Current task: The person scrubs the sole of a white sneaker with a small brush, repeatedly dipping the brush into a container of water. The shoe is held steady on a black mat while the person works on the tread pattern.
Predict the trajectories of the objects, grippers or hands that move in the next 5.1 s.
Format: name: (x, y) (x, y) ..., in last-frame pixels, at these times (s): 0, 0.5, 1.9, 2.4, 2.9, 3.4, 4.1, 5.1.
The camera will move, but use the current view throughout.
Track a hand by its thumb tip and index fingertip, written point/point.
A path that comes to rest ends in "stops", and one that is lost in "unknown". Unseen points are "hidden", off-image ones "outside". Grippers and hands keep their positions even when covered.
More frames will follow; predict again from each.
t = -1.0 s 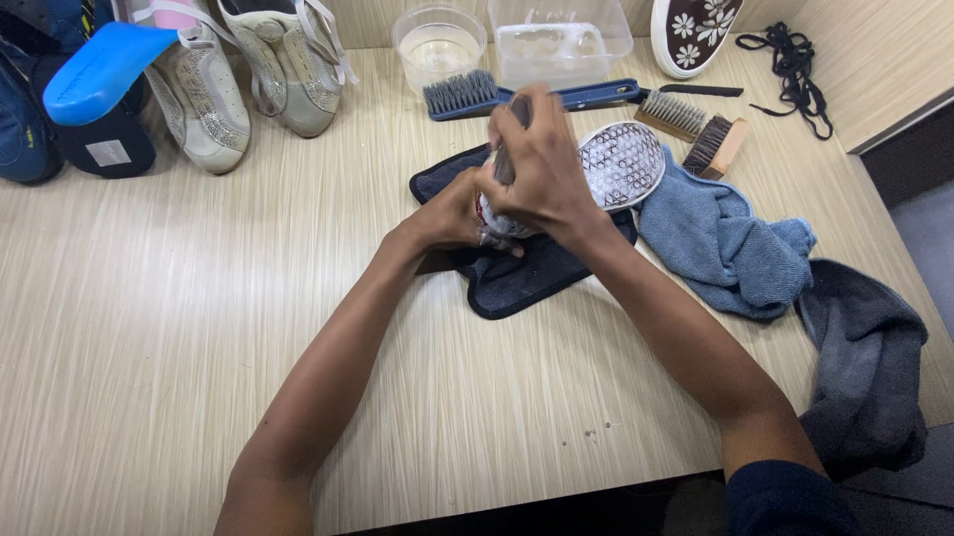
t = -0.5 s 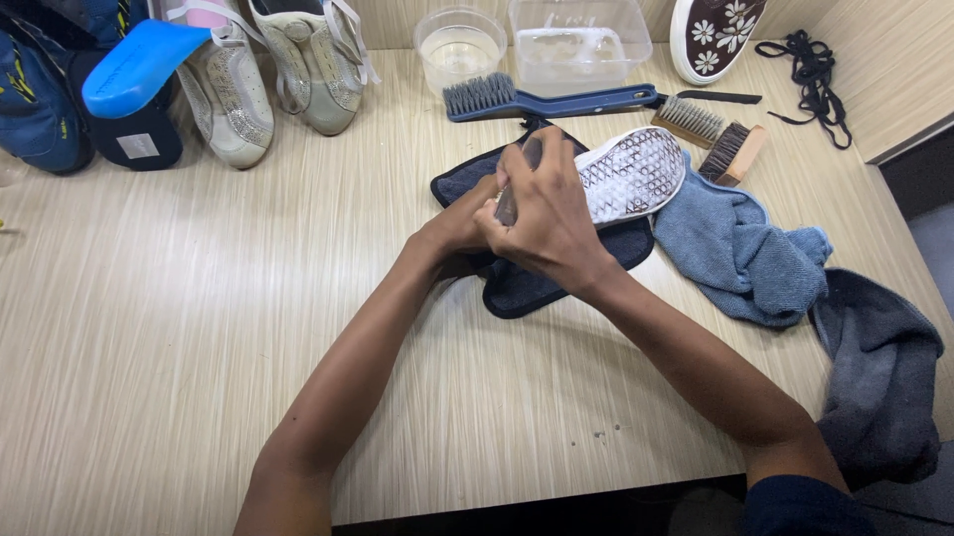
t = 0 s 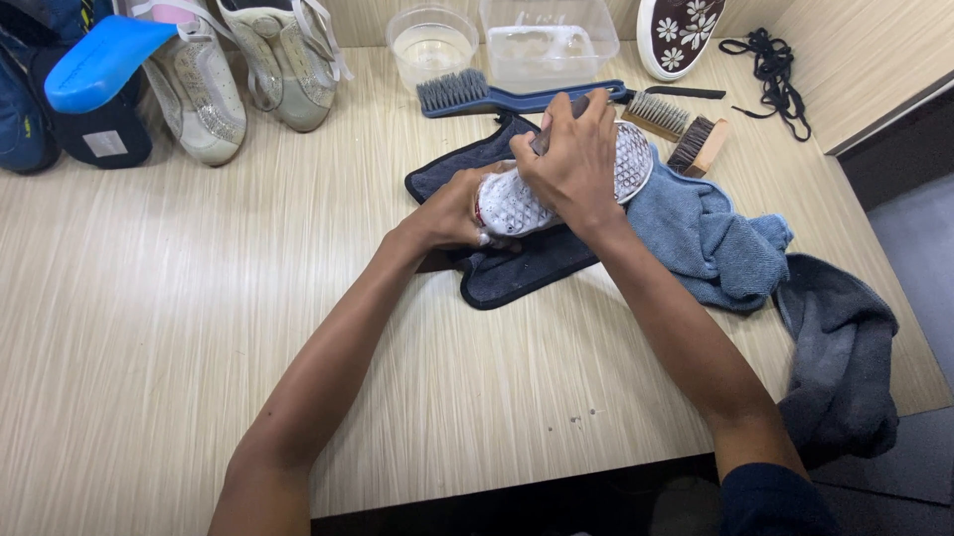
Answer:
small brown wooden scrub brush: (560, 125) (498, 179) (548, 172) (555, 168) (511, 190) (475, 203) (522, 152) (541, 164)
left hand: (516, 248)/(530, 181) (495, 228)/(493, 205) (521, 228)/(516, 193) (526, 238)/(523, 187) (513, 231)/(516, 188) (500, 232)/(502, 200) (509, 239)/(514, 198) (515, 249)/(513, 204)
right hand: (514, 146)/(537, 138) (475, 200)/(496, 171) (523, 214)/(534, 181) (525, 212)/(535, 180) (489, 228)/(501, 193) (468, 238)/(477, 202) (499, 178)/(515, 155) (510, 195)/(524, 173)

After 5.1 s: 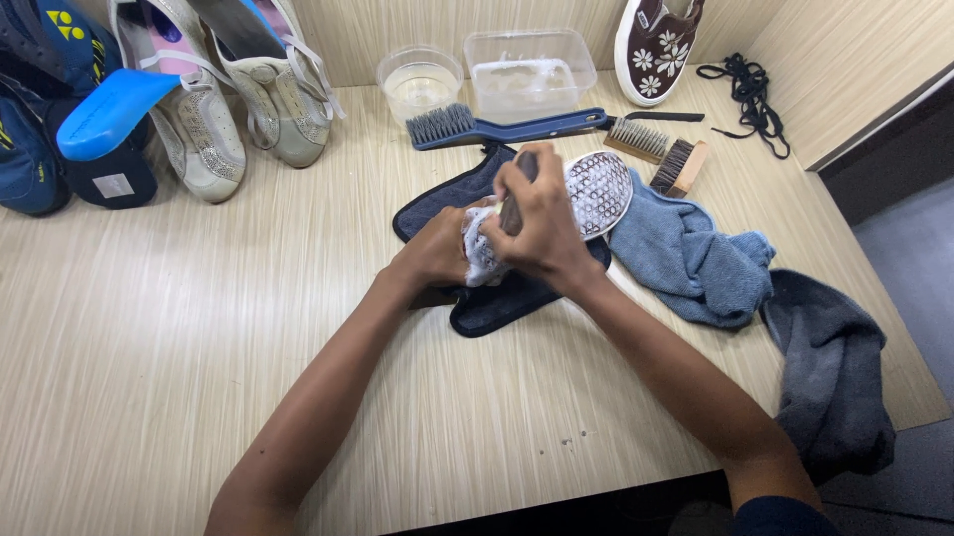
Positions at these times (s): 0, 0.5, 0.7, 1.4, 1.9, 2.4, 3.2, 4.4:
small brown wooden scrub brush: (517, 194) (492, 212) (522, 189) (523, 169) (538, 161) (491, 197) (520, 178) (483, 219)
left hand: (499, 274)/(496, 232) (493, 259)/(483, 239) (499, 257)/(493, 241) (502, 252)/(499, 228) (507, 246)/(504, 226) (493, 240)/(486, 231) (500, 246)/(499, 222) (501, 249)/(490, 231)
right hand: (489, 224)/(502, 203) (473, 237)/(485, 215) (486, 214)/(504, 196) (497, 198)/(515, 180) (500, 190)/(522, 176) (463, 223)/(480, 205) (490, 204)/(506, 189) (467, 238)/(481, 214)

